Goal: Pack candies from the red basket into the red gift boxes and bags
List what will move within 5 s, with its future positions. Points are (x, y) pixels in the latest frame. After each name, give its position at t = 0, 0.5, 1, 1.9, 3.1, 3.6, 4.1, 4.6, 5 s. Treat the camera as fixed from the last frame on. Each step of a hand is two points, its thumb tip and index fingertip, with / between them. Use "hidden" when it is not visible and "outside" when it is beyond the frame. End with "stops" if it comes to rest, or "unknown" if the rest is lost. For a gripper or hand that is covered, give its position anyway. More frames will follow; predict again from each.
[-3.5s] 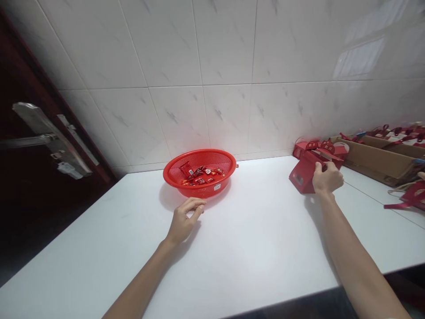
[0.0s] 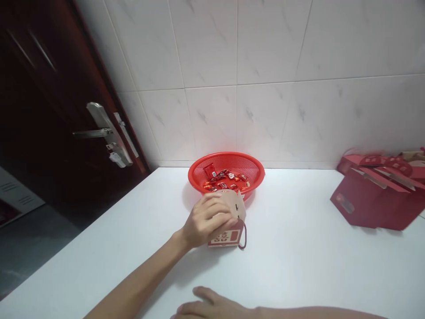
red gift box with white lining and cord handle: (226, 222) (222, 218) (222, 231) hidden (212, 236) stops
left hand: (233, 219)/(232, 224) (228, 220)/(238, 221) (225, 259)/(235, 208) unknown
right hand: outside (214, 254)/(201, 248) (231, 246)/(234, 234) (237, 195)/(235, 189) (237, 207)/(229, 200) stops

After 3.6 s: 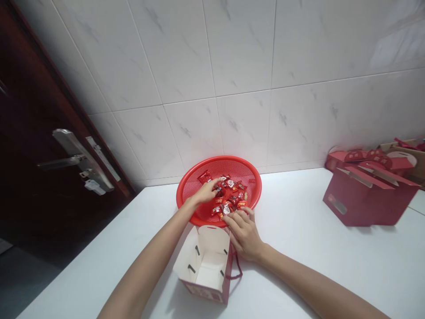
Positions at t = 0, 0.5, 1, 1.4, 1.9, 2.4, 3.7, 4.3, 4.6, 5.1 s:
left hand: (216, 191)/(224, 180) (213, 191)/(220, 188) (220, 209)/(225, 200) (220, 211)/(223, 207) (221, 193)/(218, 196) (222, 189)/(218, 193) (210, 189)/(213, 190) (224, 185)/(228, 182) (219, 192)/(224, 189) (232, 174)/(230, 167)
right hand: (229, 228)/(220, 220) (228, 228)/(219, 219) (228, 227)/(220, 218) (230, 225)/(221, 219) (229, 225)/(221, 218) (229, 221)/(222, 217) (227, 181)/(229, 180) (234, 174)/(236, 173) (233, 172)/(234, 171) (233, 166)/(234, 169)

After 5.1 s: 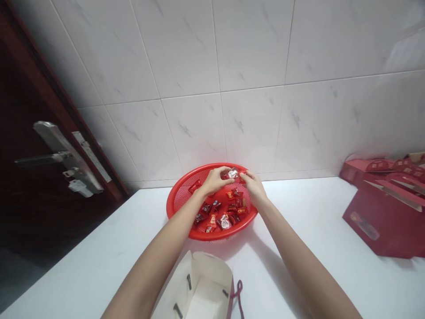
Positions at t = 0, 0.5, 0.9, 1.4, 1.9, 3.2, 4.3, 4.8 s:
left hand: (236, 181)/(233, 172) (230, 187)/(233, 182) (216, 209)/(219, 203) (223, 197)/(224, 196) (237, 176)/(234, 175) (225, 192)/(224, 198) (218, 197)/(216, 197) (238, 183)/(234, 184)

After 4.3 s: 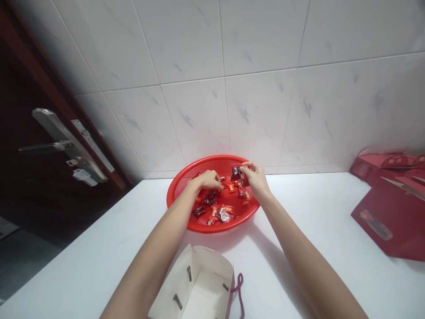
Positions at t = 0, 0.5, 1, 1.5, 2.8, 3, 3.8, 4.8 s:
left hand: (220, 190)/(218, 189) (241, 176)/(237, 177) (241, 175)/(235, 180) (242, 207)/(243, 204) (230, 208)/(233, 207) (225, 215)/(232, 207) (230, 192)/(236, 190) (223, 166)/(224, 170)

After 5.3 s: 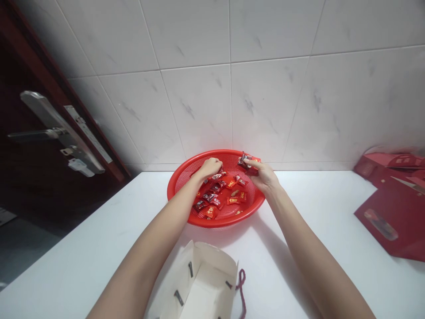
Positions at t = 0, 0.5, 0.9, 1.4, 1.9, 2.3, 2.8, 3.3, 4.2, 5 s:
red gift box with white lining and cord handle: (200, 284) (200, 284) (200, 284) (200, 284) (200, 284) (200, 284) (200, 284) (223, 292) outside outside
handful of wrapped candies: (249, 162) (248, 164) (248, 165) (248, 164) (245, 165) (242, 164) (243, 159) (200, 274) outside outside
left hand: (221, 166)/(220, 170) (227, 179)/(224, 179) (229, 180)/(226, 181) (232, 172)/(231, 176) (240, 157)/(238, 158) (237, 148)/(235, 152) (166, 236)/(177, 244) (210, 300)/(219, 276) outside/(233, 299) outside/(232, 290)
right hand: (242, 160)/(247, 157) (242, 160)/(245, 157) (245, 158)/(246, 156) (243, 159)/(246, 157) (242, 162)/(245, 157) (241, 162)/(243, 157) (240, 155)/(243, 153) (203, 279)/(193, 244) outside outside

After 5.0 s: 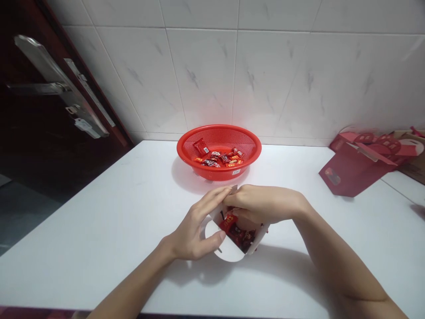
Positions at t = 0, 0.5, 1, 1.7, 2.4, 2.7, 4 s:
red gift box with white lining and cord handle: (235, 231) (235, 231) (236, 229) (240, 229) (241, 229) (240, 228) (242, 224)
left hand: (223, 233)/(234, 190) (224, 232)/(234, 189) (226, 231)/(234, 188) (228, 233)/(233, 189) (229, 234)/(236, 191) (230, 234)/(236, 191) (232, 233)/(242, 197)

